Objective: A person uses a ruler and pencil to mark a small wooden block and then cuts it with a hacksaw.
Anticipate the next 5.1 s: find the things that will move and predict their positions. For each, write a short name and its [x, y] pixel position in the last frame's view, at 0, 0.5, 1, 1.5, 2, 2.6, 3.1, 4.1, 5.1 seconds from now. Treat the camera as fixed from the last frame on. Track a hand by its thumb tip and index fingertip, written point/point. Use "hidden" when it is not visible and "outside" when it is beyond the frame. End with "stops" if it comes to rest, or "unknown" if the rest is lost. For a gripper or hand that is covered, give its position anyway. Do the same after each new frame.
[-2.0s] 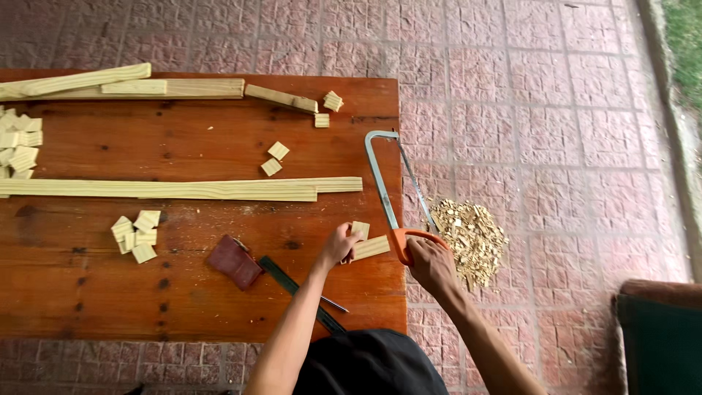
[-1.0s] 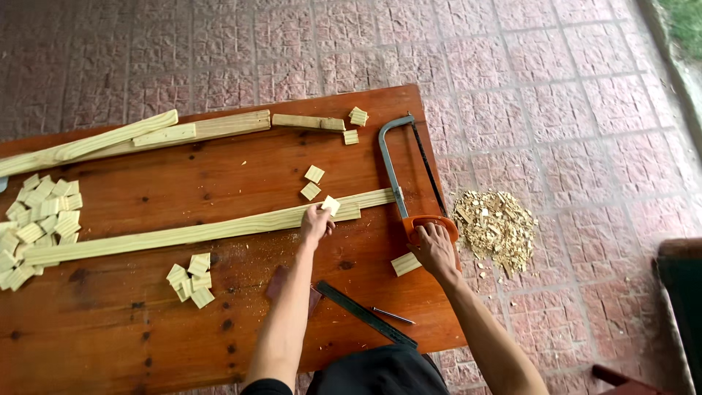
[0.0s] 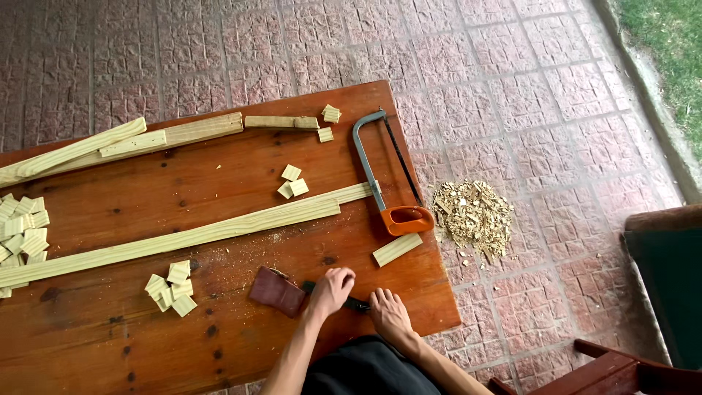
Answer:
short rectangular wooden block: [397, 249] [397, 249] [397, 249] [399, 250] [395, 252] [374, 257] stops
metal ruler: [351, 302] [367, 304] [429, 270] [429, 260] stops
dark pencil: hidden hidden [413, 268] [418, 260] [424, 258] [420, 255] [423, 256] [425, 256] [406, 250]
left hand: [352, 279]/[353, 278] [339, 304]/[344, 296] [397, 282]/[398, 272] [391, 262]/[388, 259] [380, 259]/[377, 252] [370, 258]/[368, 247] [385, 267]/[378, 247] stops
right hand: [371, 308]/[373, 304] [393, 303]/[397, 303] [414, 278]/[413, 267] [413, 268]/[419, 261] [418, 268]/[425, 260] [416, 264]/[422, 253] [419, 264]/[424, 253] [419, 266]/[424, 253] [391, 253]/[397, 252]

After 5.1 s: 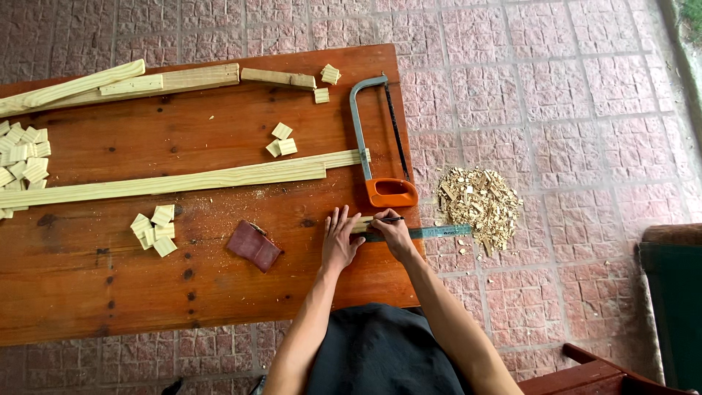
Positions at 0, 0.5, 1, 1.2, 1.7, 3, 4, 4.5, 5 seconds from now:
metal ruler: [415, 233] [415, 233] [414, 233] [414, 233] hidden [360, 241] stops

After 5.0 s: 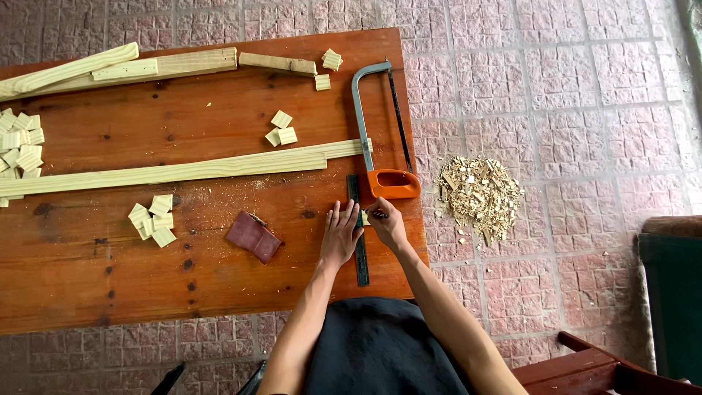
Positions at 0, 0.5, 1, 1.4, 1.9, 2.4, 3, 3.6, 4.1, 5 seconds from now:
hacksaw with orange handle: [384, 132] [384, 132] [384, 132] [389, 137] [461, 163] [445, 174] [436, 171] [435, 169] [440, 175] [433, 164]
short rectangular wooden block: [354, 218] [355, 217] [353, 218] [374, 216] [411, 199] [418, 195] stops
metal ruler: [358, 230] [359, 230] [333, 249] stops
dark pencil: [377, 215] [381, 237] [366, 248] stops
left hand: [364, 226]/[359, 204] [364, 226]/[358, 205] [339, 242]/[339, 222] [364, 225]/[366, 212] [408, 207]/[407, 200] [415, 202]/[414, 196] stops
right hand: [371, 214]/[371, 210] [377, 235]/[380, 238] [362, 242]/[369, 232] [396, 202]/[392, 191] [465, 195]/[464, 201] [448, 200]/[448, 205] [437, 203]/[437, 209] [435, 195]/[435, 203] [444, 207]/[443, 214] [436, 197]/[433, 204]

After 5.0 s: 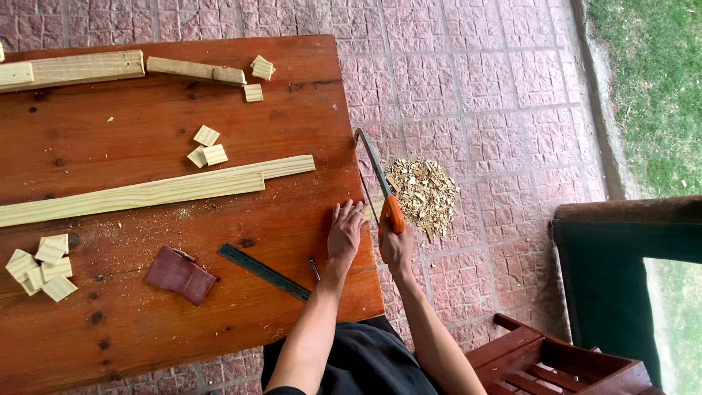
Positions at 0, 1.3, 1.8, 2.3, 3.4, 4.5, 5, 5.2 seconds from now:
right hand: [384, 219]/[381, 226] [382, 220]/[381, 227] [378, 218]/[377, 227] [376, 205]/[377, 211] [373, 200]/[376, 206] [387, 203]/[386, 212] [374, 187]/[375, 197] [373, 194]/[376, 205]

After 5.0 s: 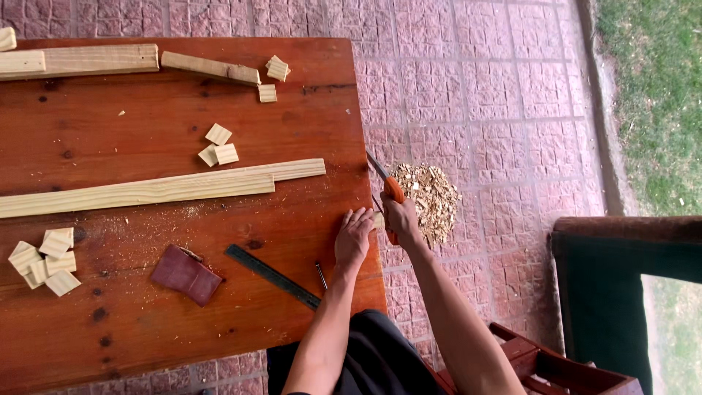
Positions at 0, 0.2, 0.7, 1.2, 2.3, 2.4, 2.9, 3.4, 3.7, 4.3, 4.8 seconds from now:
hacksaw with orange handle: [387, 191] [388, 193] [402, 215] [404, 220] [382, 194] [383, 195] [403, 220] [388, 195] [386, 196] [388, 193] [394, 192]
right hand: [385, 196]/[386, 206] [384, 203]/[386, 214] [400, 226]/[402, 237] [399, 229]/[404, 229] [379, 206]/[381, 216] [379, 205]/[382, 214] [400, 230]/[407, 247] [383, 200]/[386, 208] [381, 203]/[384, 211] [384, 204]/[387, 210] [386, 212]/[389, 213]

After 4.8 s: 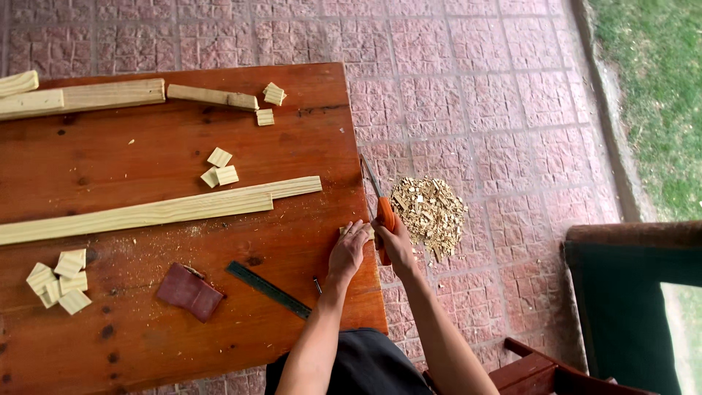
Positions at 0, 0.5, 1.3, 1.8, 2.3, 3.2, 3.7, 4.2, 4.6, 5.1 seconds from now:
hacksaw with orange handle: [381, 205] [388, 219] [391, 223] [389, 219] [387, 212] [383, 212] [381, 210] [383, 206] [390, 221] [395, 221]
right hand: [373, 225]/[377, 226] [388, 243]/[386, 242] [390, 242]/[388, 241] [384, 225]/[384, 230] [384, 215]/[385, 224] [379, 221]/[380, 233] [376, 220]/[380, 232] [378, 216]/[378, 225] [386, 233]/[389, 234] [400, 230]/[399, 237]

